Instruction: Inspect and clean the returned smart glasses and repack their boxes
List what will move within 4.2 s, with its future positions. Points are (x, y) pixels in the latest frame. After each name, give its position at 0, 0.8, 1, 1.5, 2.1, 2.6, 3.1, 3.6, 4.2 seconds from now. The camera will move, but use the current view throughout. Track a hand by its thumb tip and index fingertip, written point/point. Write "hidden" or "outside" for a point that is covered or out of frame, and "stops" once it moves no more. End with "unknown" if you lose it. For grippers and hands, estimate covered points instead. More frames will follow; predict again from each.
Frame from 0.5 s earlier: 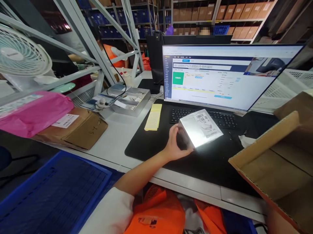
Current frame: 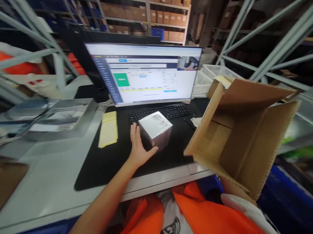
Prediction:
open brown cardboard shipping box: hidden outside (0, 191) outside stops
silver smart glasses box: (156, 130) (154, 137) (155, 136) (153, 107) (114, 87) (96, 91) (99, 86) (116, 89) (87, 96)
left hand: (157, 147)/(140, 126) (33, 196)/outside (33, 201)/outside (134, 148)/(110, 122) (90, 105)/(92, 102) (62, 96)/(73, 101) (82, 105)/(69, 97) (109, 109)/(88, 95) (77, 101)/(45, 92)

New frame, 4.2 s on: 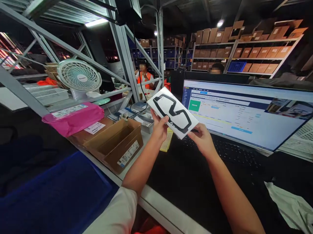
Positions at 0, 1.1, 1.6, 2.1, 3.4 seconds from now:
silver smart glasses box: (173, 113) (169, 116) (190, 144) (178, 111) (155, 97)
left hand: (168, 116)/(154, 104) (166, 121)/(165, 109) (186, 153)/(192, 124) (182, 124)/(175, 112) (162, 113)/(153, 106)
right hand: (189, 133)/(191, 131) (200, 134)/(201, 118) (200, 146)/(202, 120) unknown

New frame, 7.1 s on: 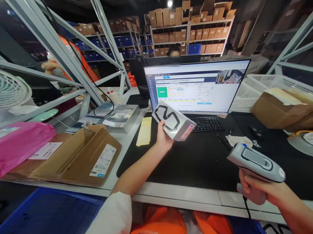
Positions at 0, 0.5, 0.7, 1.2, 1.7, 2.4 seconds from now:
silver smart glasses box: (174, 121) (182, 131) (180, 143) (174, 145) stops
gray handheld barcode scanner: (255, 166) (294, 164) (304, 163) stops
left hand: (163, 120)/(170, 118) (170, 126)/(177, 127) (169, 137)/(176, 139) (164, 140)/(171, 141) stops

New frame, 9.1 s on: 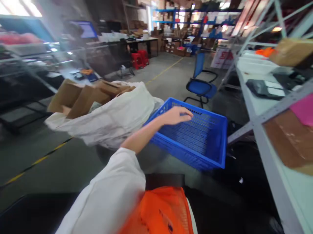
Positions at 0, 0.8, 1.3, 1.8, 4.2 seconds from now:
pink plastic mailer package: (303, 109) (303, 109) (303, 109) (303, 109) outside

